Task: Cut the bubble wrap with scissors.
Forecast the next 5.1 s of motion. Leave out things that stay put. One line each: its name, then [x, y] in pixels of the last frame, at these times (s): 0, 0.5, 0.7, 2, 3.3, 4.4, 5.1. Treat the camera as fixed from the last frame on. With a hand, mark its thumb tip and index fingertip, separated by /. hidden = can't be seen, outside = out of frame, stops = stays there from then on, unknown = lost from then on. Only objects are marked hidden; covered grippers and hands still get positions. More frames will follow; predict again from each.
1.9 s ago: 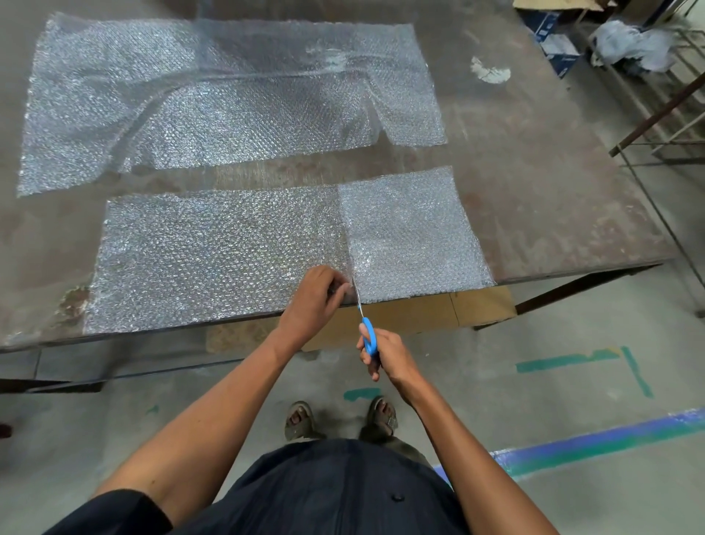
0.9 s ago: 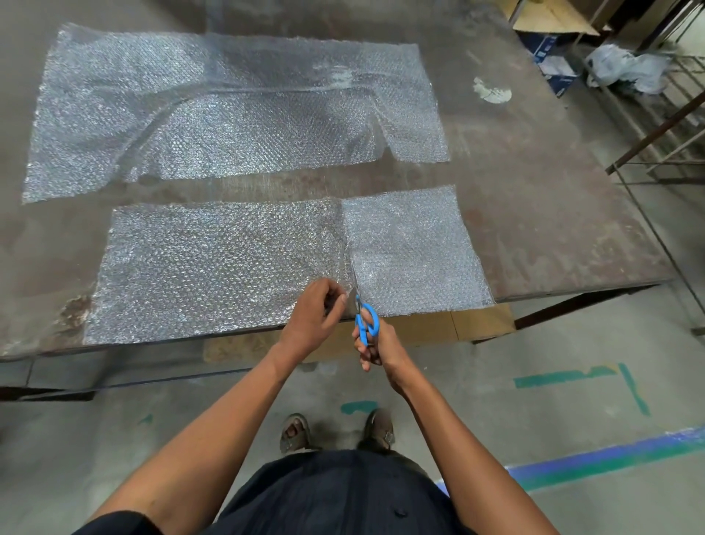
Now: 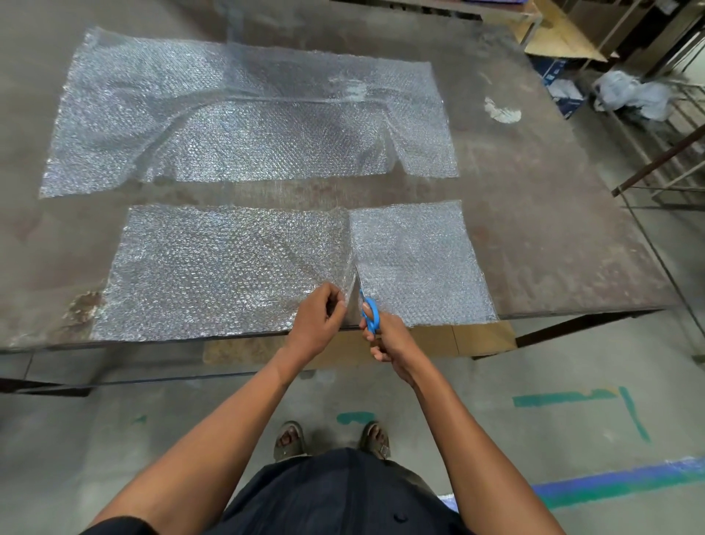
blue-handled scissors: [366, 301] [366, 288] [364, 284] [357, 263] [358, 236] [407, 265] [454, 269]
narrow bubble wrap piece: [231, 271] [232, 272] [233, 272] [234, 271] [230, 268] [236, 275] [255, 272]
left hand: [342, 302]/[338, 306] [333, 295]/[332, 300] [334, 296]/[332, 301] [326, 296]/[324, 302] [319, 291]/[319, 301] [364, 291]/[353, 260] [413, 262]/[384, 237]
right hand: [365, 305]/[362, 328] [368, 286]/[361, 314] [364, 290]/[360, 314] [354, 263]/[352, 285] [355, 233]/[352, 258] [415, 281]/[416, 270] [464, 284]/[464, 274]

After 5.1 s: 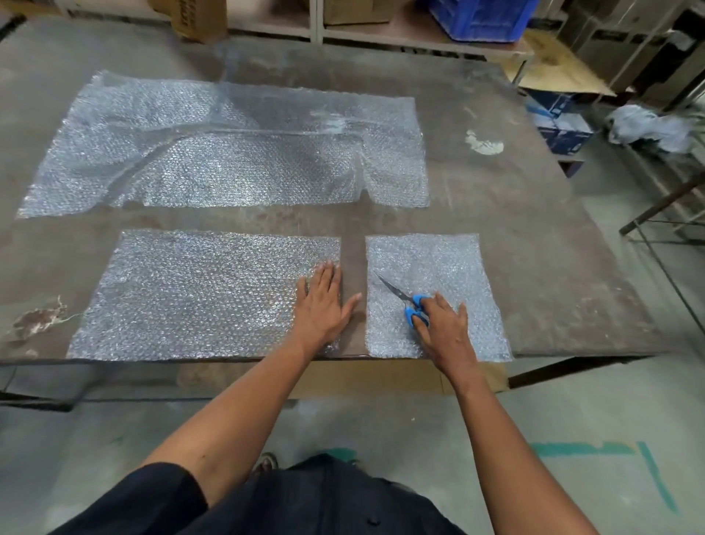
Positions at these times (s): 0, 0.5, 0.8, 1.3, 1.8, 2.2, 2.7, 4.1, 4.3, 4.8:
blue-handled scissors: [408, 301] [434, 304] [449, 309] [461, 299] [372, 273] [306, 294] [295, 299] [261, 384] [262, 384] [257, 374]
narrow bubble wrap piece: [215, 296] [265, 293] [267, 292] [267, 292] [267, 292] [267, 292] [267, 292] [229, 292] stops
stack of bubble wrap squares: [432, 296] [456, 301] [467, 307] [476, 310] [388, 289] [345, 293] [337, 291] [335, 300] stops
left hand: [360, 292]/[337, 265] [409, 286]/[383, 264] [430, 301]/[403, 287] [452, 305]/[441, 305] [358, 283]/[357, 279] [303, 283]/[299, 271] [284, 297]/[287, 269] [251, 347]/[251, 342] [252, 347]/[251, 342] [243, 333]/[239, 335]
right hand: [417, 317]/[419, 307] [445, 321]/[445, 309] [458, 327]/[457, 316] [464, 318]/[466, 309] [366, 294]/[375, 283] [313, 313]/[321, 299] [298, 315]/[307, 302] [252, 388]/[246, 415] [255, 393]/[248, 417] [251, 378]/[243, 409]

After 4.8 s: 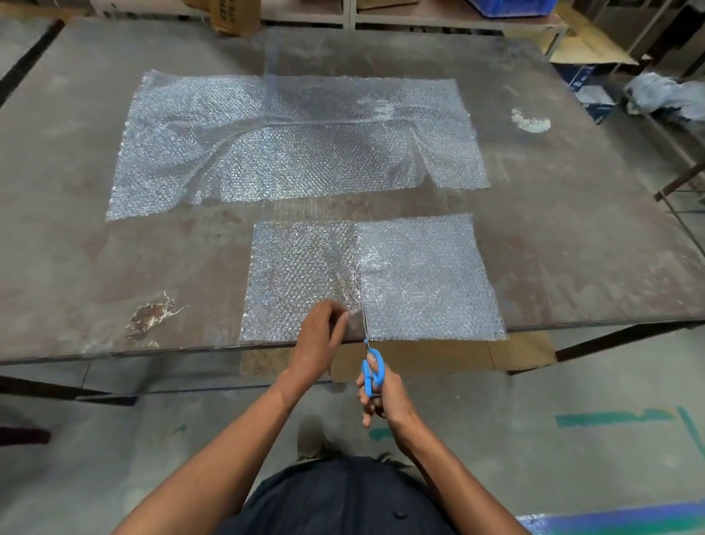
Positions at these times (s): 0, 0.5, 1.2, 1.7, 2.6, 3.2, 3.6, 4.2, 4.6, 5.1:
blue-handled scissors: [369, 352] [368, 340] [372, 338] [368, 326] [364, 315] [363, 304] [362, 297] [359, 290] [359, 276] [359, 273]
left hand: [348, 316]/[345, 317] [349, 317]/[345, 319] [339, 301]/[338, 302] [346, 312]/[341, 310] [339, 320]/[337, 312] [324, 302]/[325, 308] [320, 300]/[320, 304] [323, 302]/[322, 308] [319, 300]/[319, 308] [314, 298]/[315, 308]
right hand: [367, 355]/[358, 385] [363, 347]/[361, 370] [372, 343]/[364, 376] [365, 336]/[361, 360] [365, 317]/[356, 345] [364, 303]/[355, 338] [365, 293]/[356, 325] [361, 289]/[355, 316] [361, 273]/[354, 303] [359, 274]/[357, 298]

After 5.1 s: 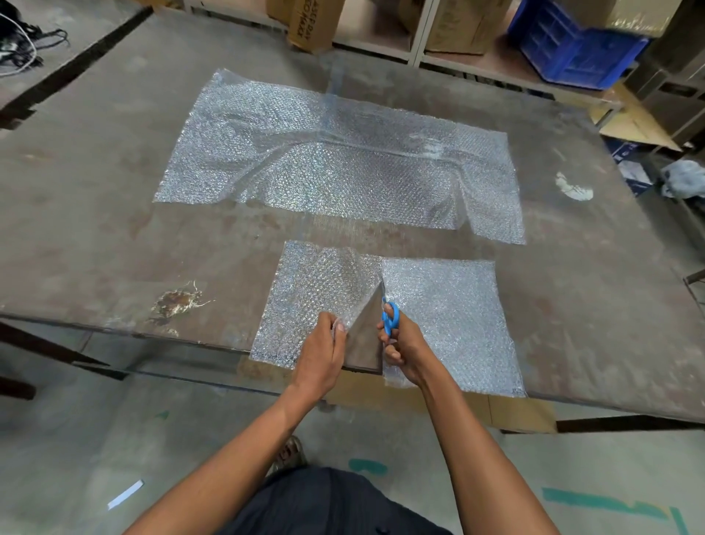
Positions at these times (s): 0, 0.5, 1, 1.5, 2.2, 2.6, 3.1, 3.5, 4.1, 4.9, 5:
blue-handled scissors: [388, 306] [388, 293] [387, 284] [388, 284] [386, 270] [400, 268] [476, 290] [514, 313] [538, 317] [479, 329] [488, 325]
narrow bubble wrap piece: [321, 304] [321, 303] [320, 302] [316, 300] [313, 300] [306, 296] [392, 292] [437, 316] [472, 326] [472, 327] [487, 328]
stack of bubble wrap squares: [448, 324] [448, 324] [448, 324] [448, 324] [448, 324] [448, 324] [442, 318] [430, 317] [452, 323] [459, 327] [475, 328]
left hand: [341, 322]/[339, 331] [337, 321]/[336, 331] [338, 321]/[338, 332] [325, 315]/[325, 325] [325, 318]/[325, 329] [335, 299]/[329, 310] [440, 320]/[444, 309] [483, 350]/[488, 328] [533, 359]/[513, 343] [447, 318]/[402, 318] [457, 314]/[428, 323]
right hand: [388, 306]/[380, 330] [386, 294]/[379, 314] [384, 282]/[377, 304] [389, 282]/[382, 306] [386, 271]/[378, 292] [396, 275]/[390, 294] [466, 298]/[452, 307] [503, 323]/[489, 328] [531, 328]/[520, 331] [490, 345]/[491, 331] [496, 343]/[498, 330]

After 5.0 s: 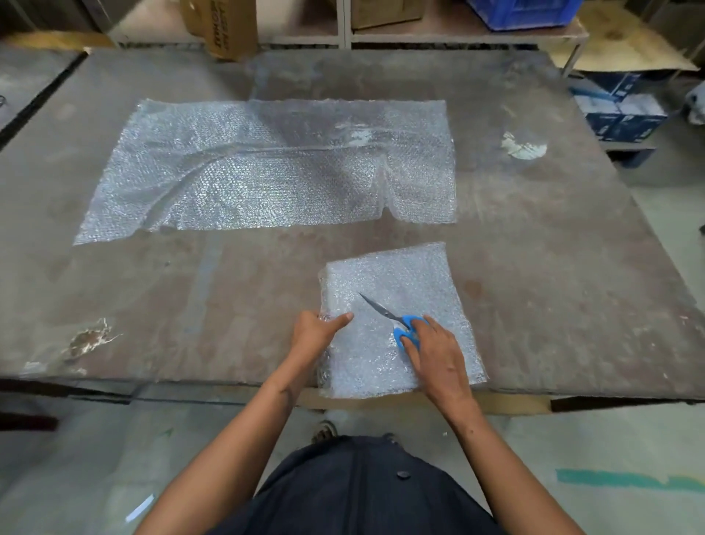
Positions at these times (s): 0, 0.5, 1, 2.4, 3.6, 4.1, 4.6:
blue-handled scissors: [397, 320] [432, 303] [543, 266] [608, 215] [616, 199] [603, 190] [550, 243]
narrow bubble wrap piece: [394, 323] [443, 312] [540, 282] [620, 244] [592, 246] [632, 240] [580, 270]
stack of bubble wrap squares: [399, 322] [446, 313] [543, 282] [581, 272] stops
left hand: [355, 314]/[334, 326] [412, 303]/[388, 283] [501, 282]/[485, 264] [571, 230]/[569, 230] [593, 242]/[607, 219] [608, 213]/[624, 210] [554, 239]/[552, 243]
right hand: [404, 338]/[409, 323] [434, 320]/[442, 309] [551, 276]/[553, 273] [617, 232]/[618, 227] [636, 212]/[637, 209] [634, 207]/[645, 196] [567, 255]/[571, 241]

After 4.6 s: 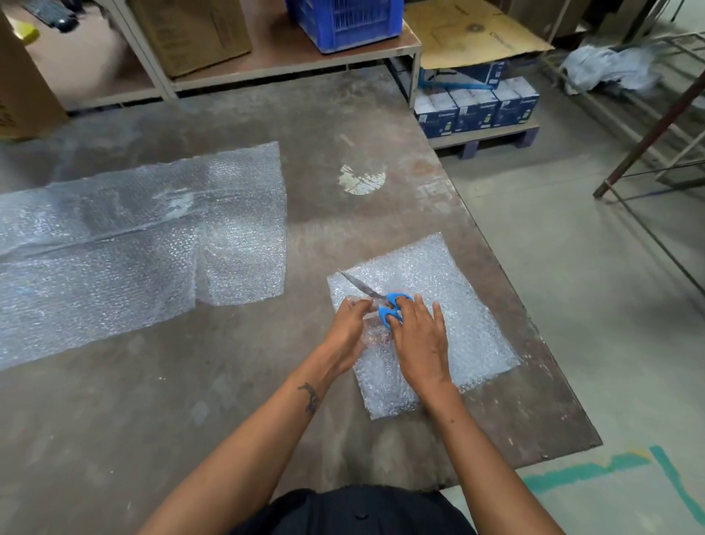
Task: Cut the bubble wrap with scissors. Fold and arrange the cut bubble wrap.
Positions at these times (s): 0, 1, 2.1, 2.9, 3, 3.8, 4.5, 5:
blue-handled scissors: [381, 299] [399, 306] [402, 333] stops
large bubble wrap sheet: [101, 248] [101, 248] [101, 248] [89, 260] [88, 263] [108, 291] [111, 307] [109, 350]
left hand: [372, 302]/[373, 306] [338, 326]/[328, 321] [216, 361]/[216, 355] [139, 352]/[143, 325] [138, 360]/[139, 330] [134, 357]/[131, 326] [98, 380]/[85, 343] [92, 451]/[67, 404]
right hand: [392, 316]/[397, 297] [402, 325]/[415, 326] [248, 368]/[250, 355] [213, 330]/[216, 312] [221, 338]/[224, 320] [179, 349]/[192, 323] [160, 364]/[180, 325] [158, 433]/[187, 385]

